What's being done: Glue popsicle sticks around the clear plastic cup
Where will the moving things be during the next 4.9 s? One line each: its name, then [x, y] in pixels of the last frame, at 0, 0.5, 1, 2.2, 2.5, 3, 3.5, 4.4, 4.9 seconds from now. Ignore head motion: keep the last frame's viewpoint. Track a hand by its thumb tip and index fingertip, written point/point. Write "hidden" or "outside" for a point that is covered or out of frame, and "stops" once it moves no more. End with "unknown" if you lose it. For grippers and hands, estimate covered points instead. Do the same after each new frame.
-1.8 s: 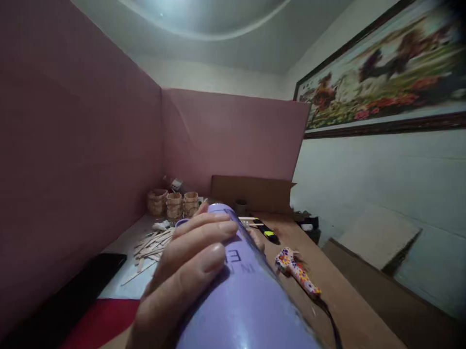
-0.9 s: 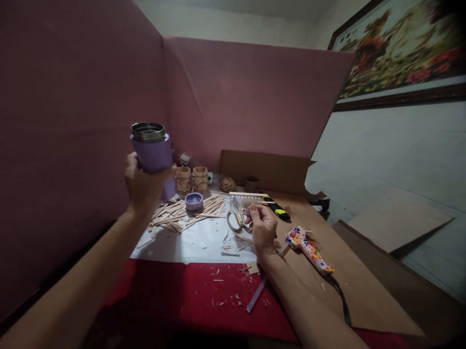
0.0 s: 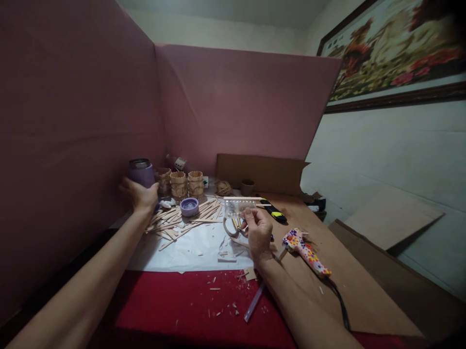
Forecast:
purple thermos lid: [189, 207] [191, 211] hidden [141, 158] stops
clear plastic cup with glued sticks: [239, 211] [240, 211] [239, 211] [240, 212] [244, 210] [241, 210] [236, 214] [228, 222] [215, 215]
left hand: [160, 184]/[139, 170] [191, 215]/[202, 209] unknown
right hand: [246, 206]/[243, 216] [247, 205]/[244, 215] [246, 206]/[243, 216] [247, 205]/[245, 215] [250, 205]/[248, 212] [248, 204]/[246, 213] [241, 208]/[243, 215] [245, 208]/[236, 209] [225, 223]/[220, 215]

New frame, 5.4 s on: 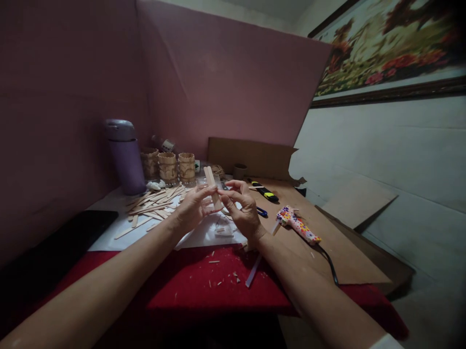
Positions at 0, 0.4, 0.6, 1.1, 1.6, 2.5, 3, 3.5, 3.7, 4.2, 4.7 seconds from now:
clear plastic cup with glued sticks: [212, 191] [219, 197] [223, 203] [224, 204] [227, 208] [216, 192] [213, 186] [208, 186] [214, 192] [220, 198] [223, 199]
floral hot glue gun: [296, 223] [296, 223] [296, 223] [296, 223] [296, 223] [296, 223] [291, 217] [305, 203] [292, 196] [252, 209] [250, 211]
left hand: [220, 186]/[216, 188] [227, 195]/[224, 189] [230, 203]/[233, 194] [233, 204]/[232, 195] [237, 209]/[234, 198] [220, 187]/[218, 188] [214, 177]/[216, 183] [209, 179]/[211, 182] [215, 182]/[219, 186] [224, 188]/[226, 192] [226, 189]/[228, 193]
right hand: [221, 196]/[215, 193] [235, 184]/[230, 182] [230, 188]/[227, 193] [229, 191]/[231, 199] [231, 186]/[232, 193] [256, 169]/[249, 175] [287, 227]/[288, 221] [301, 208]/[305, 212] [284, 209]/[283, 210] [243, 223]/[266, 250] [241, 224]/[264, 251]

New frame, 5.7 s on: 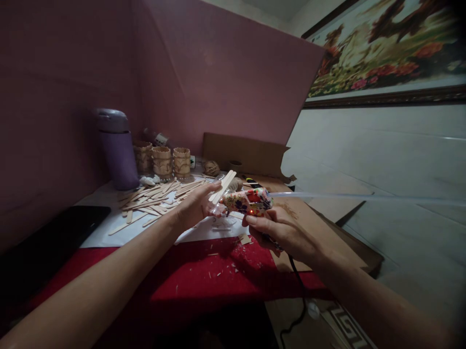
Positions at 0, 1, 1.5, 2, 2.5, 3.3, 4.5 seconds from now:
floral hot glue gun: [251, 204] [251, 204] [252, 205] [252, 203] [251, 203] [256, 199] [260, 195]
right hand: [243, 217]/[256, 236] [240, 217]/[256, 236] [241, 217]/[259, 238] [241, 216]/[261, 238] [241, 216]/[261, 240] [245, 212]/[255, 230] [248, 208]/[264, 228]

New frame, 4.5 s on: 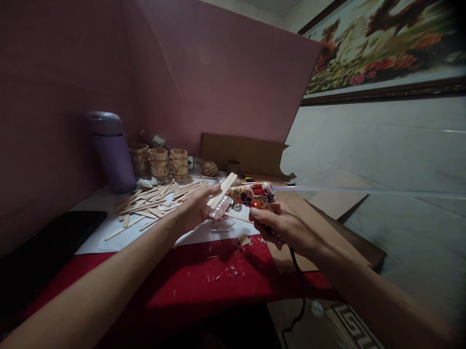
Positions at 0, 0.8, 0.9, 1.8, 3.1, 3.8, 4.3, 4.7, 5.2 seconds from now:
clear plastic cup with glued sticks: [222, 198] [222, 197] [223, 197] [223, 198] [223, 197] [221, 193] [201, 177] [187, 168] [185, 166]
floral hot glue gun: [256, 196] [259, 192] [259, 192] [263, 190] [266, 187] [281, 185] [278, 208] [283, 213] [283, 213]
left hand: [223, 187]/[226, 192] [224, 188]/[226, 191] [225, 188]/[227, 191] [224, 189]/[227, 191] [226, 189]/[229, 192] [219, 185]/[223, 190] [197, 168]/[202, 166] [182, 159]/[189, 159] [179, 156]/[186, 155]
right hand: [246, 210]/[263, 229] [250, 205]/[260, 224] [250, 204]/[259, 223] [253, 201]/[260, 219] [256, 198]/[264, 215] [272, 190]/[275, 203] [276, 209]/[278, 211] [233, 197]/[238, 207] [195, 207]/[193, 208]

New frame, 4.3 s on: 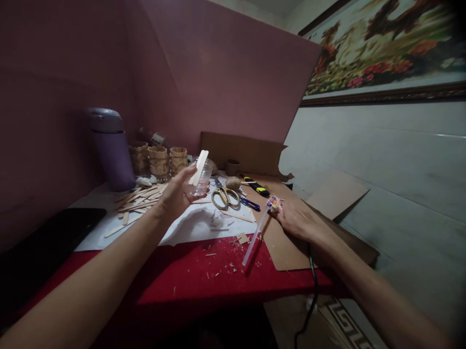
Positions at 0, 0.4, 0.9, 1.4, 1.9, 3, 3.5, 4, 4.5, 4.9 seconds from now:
clear plastic cup with glued sticks: [201, 175] [187, 167] [185, 165] [195, 172] [211, 183] [218, 192] [219, 194] stops
wooden popsicle stick: hidden hidden hidden [218, 183] [220, 186] [223, 188] stops
left hand: [198, 167]/[202, 165] [183, 157]/[189, 157] [180, 154]/[186, 153] [192, 164]/[197, 165] [212, 179]/[219, 180] [222, 190]/[224, 189] [226, 195]/[222, 191] [229, 196]/[223, 194] stops
right hand: [274, 208]/[275, 210] [233, 197]/[237, 206] [194, 206]/[192, 207] [217, 179]/[220, 166] [225, 169]/[229, 165] [227, 171]/[230, 168] [225, 172]/[228, 170] stops

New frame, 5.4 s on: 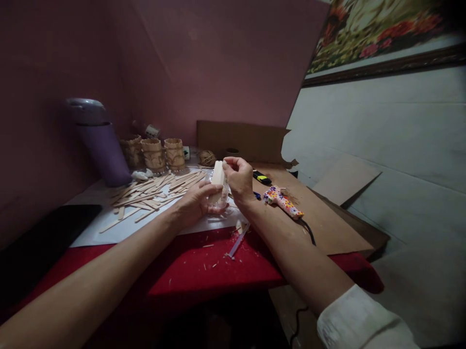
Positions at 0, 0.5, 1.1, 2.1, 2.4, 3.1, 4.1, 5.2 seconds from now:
clear plastic cup with glued sticks: [217, 186] [215, 181] [201, 169] [212, 179] [213, 179] [213, 179] [204, 176] [208, 177]
wooden popsicle stick: [221, 180] [217, 175] [203, 163] [215, 178] [216, 178] [215, 178] [207, 175] [213, 176]
left hand: [225, 188]/[224, 184] [218, 181]/[222, 179] [210, 171]/[202, 169] [220, 184]/[215, 174] [221, 185]/[215, 175] [221, 184]/[214, 174] [213, 171]/[204, 170] [215, 172]/[202, 163]
right hand: [220, 162]/[222, 160] [221, 156]/[221, 154] [213, 166]/[204, 171] [218, 159]/[217, 163] [218, 159]/[218, 162] [217, 155]/[216, 165] [212, 159]/[211, 159] [218, 157]/[211, 158]

